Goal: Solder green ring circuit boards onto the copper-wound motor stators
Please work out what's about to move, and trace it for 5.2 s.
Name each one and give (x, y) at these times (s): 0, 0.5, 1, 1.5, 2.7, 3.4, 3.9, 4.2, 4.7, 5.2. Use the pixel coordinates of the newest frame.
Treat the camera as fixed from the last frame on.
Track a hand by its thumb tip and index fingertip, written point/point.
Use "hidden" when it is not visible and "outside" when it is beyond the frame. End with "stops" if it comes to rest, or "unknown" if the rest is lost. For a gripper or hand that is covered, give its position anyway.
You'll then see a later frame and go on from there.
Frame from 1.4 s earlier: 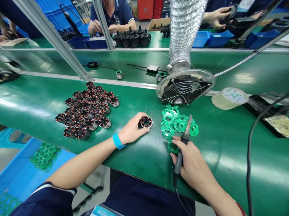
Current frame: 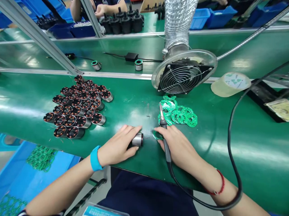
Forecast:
soldering iron: (165, 138) (195, 155) (194, 159) (192, 158) (183, 144) (167, 144) (166, 148) (179, 147) (183, 159) (164, 145)
copper-wound motor stator: (137, 140) (149, 137) (149, 135) (149, 135) (149, 139) (146, 135) (154, 140) stops
green ring circuit board: (157, 135) (159, 131) (159, 131) (159, 131) (165, 136) (154, 140) stops
left hand: (136, 145)/(143, 132) (150, 142)/(153, 132) (151, 141)/(153, 130) (150, 140)/(152, 129) (154, 144)/(152, 132) (145, 133)/(146, 137) (151, 133)/(149, 135) (147, 133)/(147, 135) stops
right hand: (161, 137)/(154, 130) (183, 151)/(182, 144) (181, 152)/(179, 149) (178, 152)/(176, 148) (166, 142)/(170, 131) (153, 143)/(152, 131) (156, 142)/(148, 131) (168, 146)/(167, 131) (177, 160)/(168, 151) (154, 143)/(149, 129)

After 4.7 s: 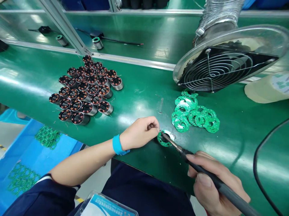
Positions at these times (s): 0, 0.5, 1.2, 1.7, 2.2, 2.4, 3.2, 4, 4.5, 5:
soldering iron: (205, 173) (180, 150) (187, 154) (211, 168) (211, 157) (185, 152) (188, 155) (216, 168) (187, 147) (205, 161)
copper-wound motor stator: (164, 140) (165, 140) (167, 139) (168, 139) (169, 139) (169, 139) (170, 141) (171, 140) (170, 140) (168, 144)
green ring circuit board: (165, 138) (165, 138) (168, 136) (169, 137) (170, 136) (170, 137) (170, 138) (171, 137) (170, 138) (168, 143)
left hand: (156, 131)/(157, 133) (155, 131)/(157, 132) (162, 132)/(163, 134) (158, 132)/(160, 133) (158, 131)/(161, 133) (158, 131)/(160, 133) (165, 132)/(164, 135) (158, 131)/(159, 135) (164, 134)/(165, 130) (176, 147)/(175, 136)
right hand: (196, 172)/(185, 158) (166, 144)/(163, 128) (173, 143)/(168, 134) (203, 166)/(190, 153) (194, 153)/(193, 136) (172, 146)/(169, 129) (174, 145)/(171, 132) (201, 165)/(194, 154) (169, 143)/(173, 128) (187, 147)/(184, 140)

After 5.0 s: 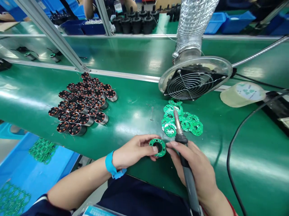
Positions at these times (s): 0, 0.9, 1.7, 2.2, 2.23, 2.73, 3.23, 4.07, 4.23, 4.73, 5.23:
soldering iron: (185, 160) (191, 159) (185, 152) (180, 158) (181, 158) (182, 162) (181, 153) (258, 136) (264, 125) (233, 137) (204, 147)
copper-wound motor stator: (157, 148) (157, 155) (154, 145) (158, 154) (160, 153) (154, 146) (157, 153) (155, 92) (147, 69) (125, 72) (125, 72)
green ring circuit board: (158, 148) (158, 155) (158, 151) (159, 153) (160, 152) (159, 153) (161, 159) (157, 90) (148, 66) (125, 70) (125, 70)
copper-wound motor stator: (101, 118) (101, 118) (101, 118) (101, 118) (101, 118) (101, 118) (101, 118) (101, 118) (101, 118) (101, 118) (115, 128)
left hand: (162, 150)/(164, 140) (159, 155)/(167, 146) (153, 150)/(159, 134) (164, 152)/(164, 143) (164, 152)/(164, 144) (158, 156)/(159, 138) (160, 162)/(165, 151) (147, 97)/(146, 97) (144, 74)/(144, 75) (131, 65)/(130, 66) (112, 129)/(116, 129)
right hand: (172, 150)/(167, 143) (172, 153)/(176, 141) (168, 146)/(171, 135) (160, 161)/(168, 141) (160, 159)/(169, 141) (170, 151)/(166, 148) (165, 152)/(167, 137) (236, 127)/(234, 116) (249, 112)/(245, 107) unknown

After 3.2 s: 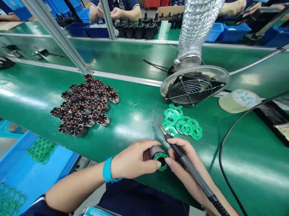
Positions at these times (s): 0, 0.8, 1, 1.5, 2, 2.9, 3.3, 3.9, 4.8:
soldering iron: (182, 156) (254, 142) (259, 131) (231, 141) (203, 151) (177, 142) (204, 166) (207, 174) (206, 177)
copper-wound motor stator: (158, 156) (158, 98) (150, 74) (129, 77) stops
green ring circuit board: (161, 161) (160, 96) (151, 72) (129, 75) stops
copper-wound motor stator: (103, 119) (103, 119) (103, 119) (103, 119) (116, 130) (149, 143) (153, 143) (158, 143) (159, 143)
left hand: (161, 165)/(165, 153) (148, 100)/(147, 100) (146, 78)/(145, 79) (134, 69)/(133, 70) (113, 131)/(117, 131) (149, 151)/(153, 142) (155, 152)/(159, 140) (161, 149)/(165, 140) (163, 150)/(166, 141)
right hand: (166, 155)/(168, 140) (233, 132)/(231, 121) (245, 119)/(241, 113) unknown

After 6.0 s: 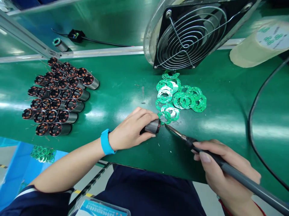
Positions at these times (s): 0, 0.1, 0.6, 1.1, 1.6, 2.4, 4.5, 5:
soldering iron: (213, 158) (214, 158) (215, 159) (212, 157) (216, 155) (199, 138) hidden (163, 130)
green ring circuit board: (164, 118) (164, 118) (164, 118) (164, 118) (164, 118) (166, 121) (147, 125) (150, 124)
left hand: (158, 134)/(160, 121) (158, 134)/(160, 121) (158, 134)/(161, 122) (157, 133)/(159, 121) (156, 133)/(159, 121) (156, 142)/(153, 119) (141, 119)/(141, 120) (144, 123)/(143, 122)
right hand: (198, 150)/(193, 145) (198, 150)/(194, 145) (201, 151)/(196, 146) (197, 150)/(192, 145) (197, 150)/(197, 142) (173, 127)/(181, 114) unknown

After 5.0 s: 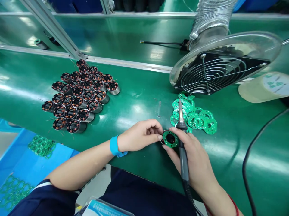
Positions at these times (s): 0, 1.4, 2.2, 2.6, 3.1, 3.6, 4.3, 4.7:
soldering iron: (183, 147) hidden (185, 150) (186, 157) (215, 179) (216, 164) (205, 160) (219, 199)
copper-wound motor stator: (169, 140) (169, 140) (169, 141) (169, 140) (168, 139) (169, 140) (167, 145) (176, 162)
green ring circuit board: (170, 139) (170, 138) (170, 138) (170, 139) (170, 137) (170, 138) (168, 143) (175, 163)
left hand: (162, 136)/(161, 135) (159, 131)/(160, 138) (164, 134)/(164, 134) (165, 133)/(164, 134) (158, 134)/(159, 136) (158, 135)/(160, 137) (173, 146)/(177, 145) (173, 161)/(180, 142)

